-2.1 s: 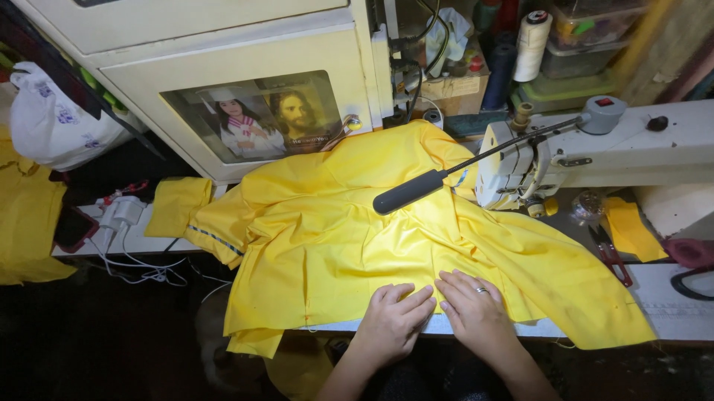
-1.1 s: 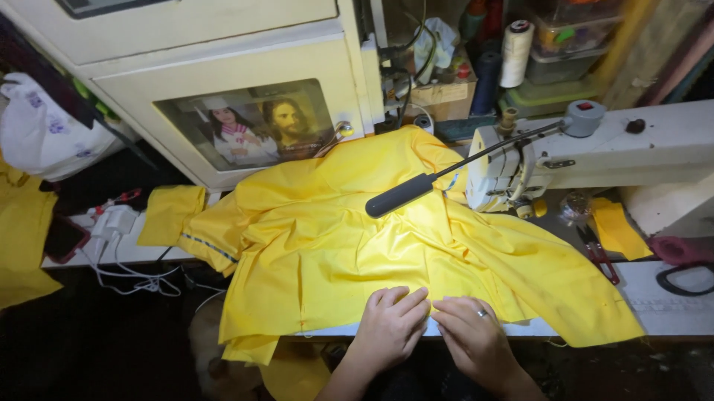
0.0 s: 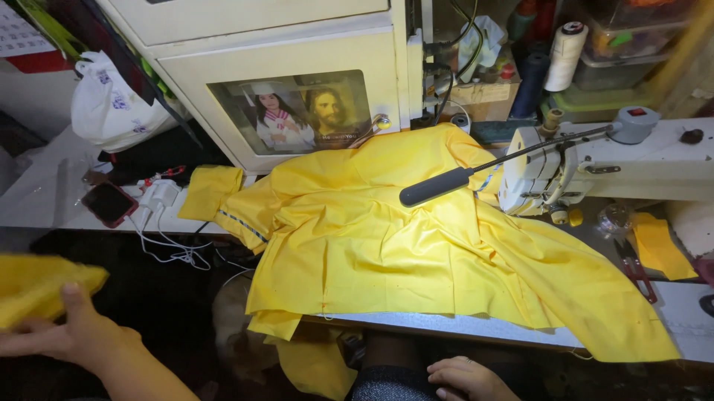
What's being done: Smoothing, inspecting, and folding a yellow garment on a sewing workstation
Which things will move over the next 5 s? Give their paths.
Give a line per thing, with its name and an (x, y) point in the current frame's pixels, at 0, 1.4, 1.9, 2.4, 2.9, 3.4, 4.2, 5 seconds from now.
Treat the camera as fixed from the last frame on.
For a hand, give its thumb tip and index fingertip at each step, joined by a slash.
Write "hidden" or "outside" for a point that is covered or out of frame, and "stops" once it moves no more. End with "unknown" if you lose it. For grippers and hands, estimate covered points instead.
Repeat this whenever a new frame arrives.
yellow button-up shirt: (42, 285) (441, 385) (461, 394) (450, 395) (488, 376) (504, 371) (496, 381) (519, 386)
right hand: (438, 391)/(431, 380) (673, 400)/(659, 400) outside (478, 392)/(473, 383) outside outside/(624, 370) outside outside

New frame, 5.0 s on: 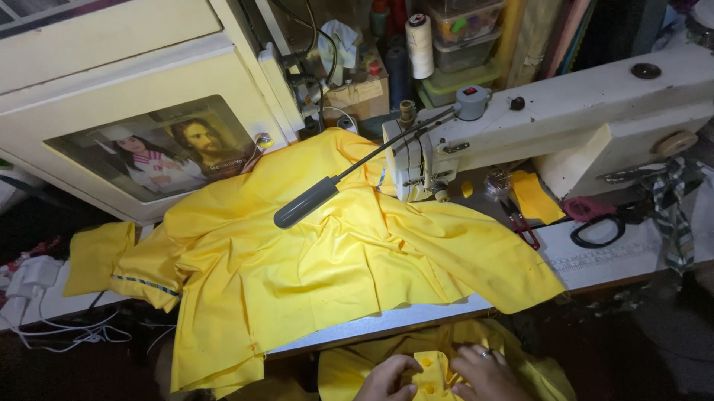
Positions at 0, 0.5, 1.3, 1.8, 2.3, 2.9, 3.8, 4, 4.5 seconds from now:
yellow button-up shirt: (435, 368) (430, 358) (435, 371) (439, 365) (420, 374) (421, 373) (425, 376) stops
right hand: (452, 388)/(453, 376) (446, 391)/(456, 380) (462, 391)/(474, 391) (463, 373)/(465, 369) (430, 374)/(426, 355) (436, 354)/(434, 344) (428, 358)/(437, 367) (428, 358)/(431, 365) (433, 356)/(438, 363)

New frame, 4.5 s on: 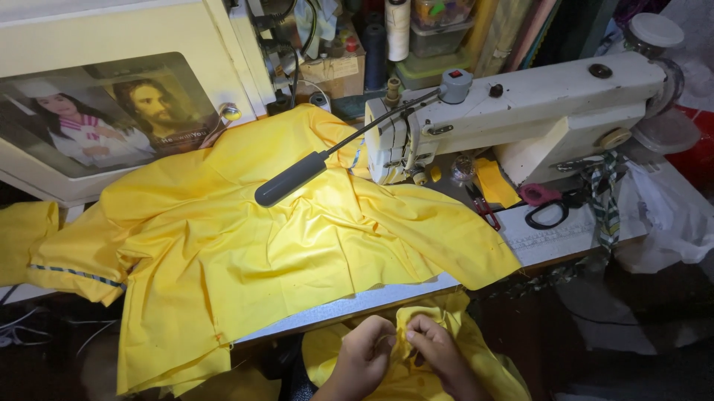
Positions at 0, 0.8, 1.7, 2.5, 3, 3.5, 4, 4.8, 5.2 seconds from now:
yellow button-up shirt: (404, 356) (407, 358) (410, 352) (409, 359) (408, 357) (408, 355) (411, 356) (417, 359) (421, 353)
left hand: (386, 340)/(393, 339) (394, 338)/(393, 313) (391, 337)/(391, 331) (281, 367)/(285, 360) (366, 393)/(372, 377) (386, 388)/(378, 347) (392, 343)/(379, 355) (393, 369)/(386, 326) (405, 345)/(392, 356)
right hand: (405, 334)/(410, 341) (426, 321)/(417, 324) (410, 336)/(405, 336) (533, 322)/(529, 332) (386, 334)/(379, 353) (413, 333)/(404, 361) (405, 346)/(415, 354) (434, 320)/(435, 326) (408, 356)/(416, 349)

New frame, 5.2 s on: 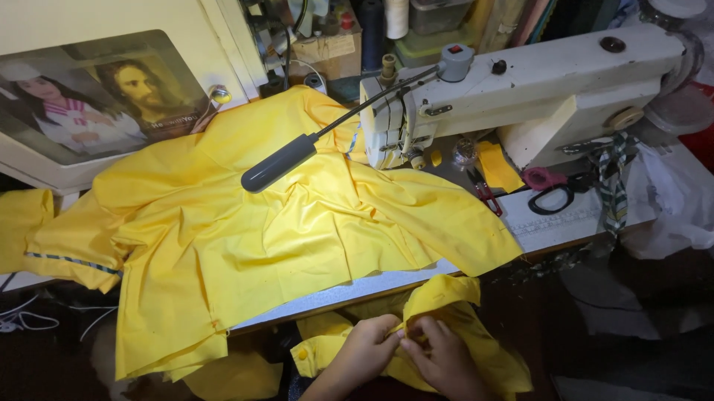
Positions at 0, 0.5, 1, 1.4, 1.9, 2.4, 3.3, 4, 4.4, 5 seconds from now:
yellow button-up shirt: (418, 340) (417, 345) (419, 346) (414, 344) (413, 346) (399, 337) (392, 351) (391, 345) (386, 340) (428, 338)
left hand: (403, 331)/(390, 343) (402, 346)/(407, 347) (425, 354)/(427, 352) (417, 343)/(409, 346) (405, 334)/(405, 334) (352, 311)/(358, 308) (400, 339)/(386, 325) (378, 335)/(377, 330) (391, 391)/(393, 354) (365, 355)/(360, 349)
right hand: (407, 342)/(415, 336) (421, 321)/(417, 322) (431, 325)/(433, 326) (423, 348)/(426, 347) (422, 335)/(433, 343) (456, 289)/(456, 294) (398, 324)/(402, 319) (424, 317)/(418, 307) (389, 357)/(377, 336) (463, 322)/(464, 294)

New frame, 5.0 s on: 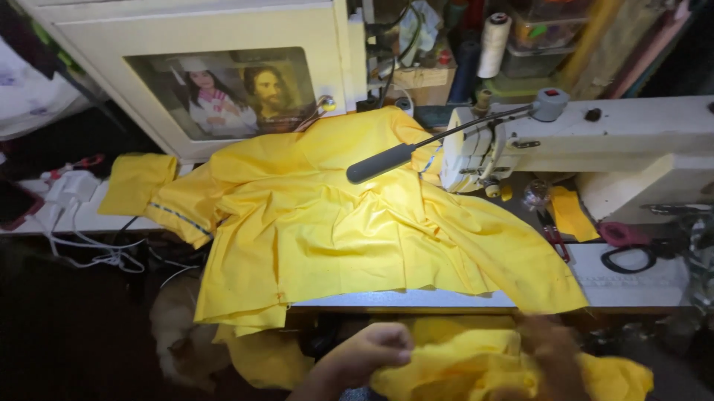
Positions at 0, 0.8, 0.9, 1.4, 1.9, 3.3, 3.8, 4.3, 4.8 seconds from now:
yellow button-up shirt: (474, 361) (547, 379) (543, 385) (455, 360) (420, 365) (377, 347) (378, 347) (374, 352) (372, 347)
left hand: (410, 359)/(405, 353) (406, 378)/(410, 370) (359, 373)/(364, 357) unknown

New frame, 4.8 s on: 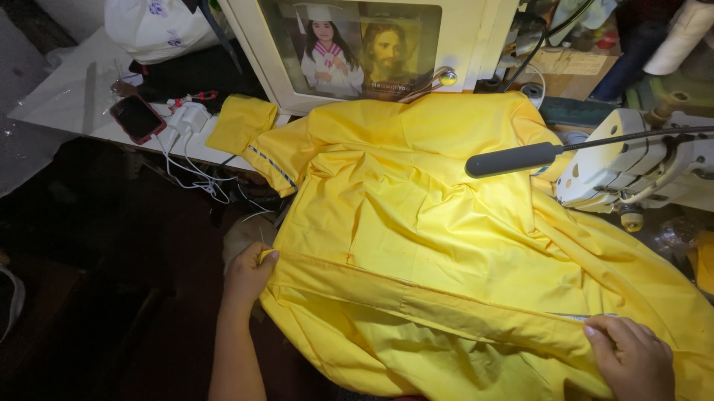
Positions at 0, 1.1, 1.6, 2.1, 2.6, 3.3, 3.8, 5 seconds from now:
yellow button-up shirt: (430, 336) (426, 340) (428, 334) (422, 332) (417, 330) (418, 338) (422, 335) (427, 360)
left hand: (275, 254)/(272, 261) (268, 254)/(263, 250) (273, 257)/(265, 256) (276, 255)/(268, 258) (280, 252)/(274, 261) (279, 254)/(273, 258) (278, 254)/(271, 257) (467, 204)/(460, 206)
right hand: (591, 332)/(589, 326) (590, 326)/(585, 322) (590, 326)/(607, 333) (584, 321)/(608, 334) (586, 321)/(608, 338) (586, 321)/(605, 334) (584, 316)/(606, 332) (463, 325)/(469, 298)

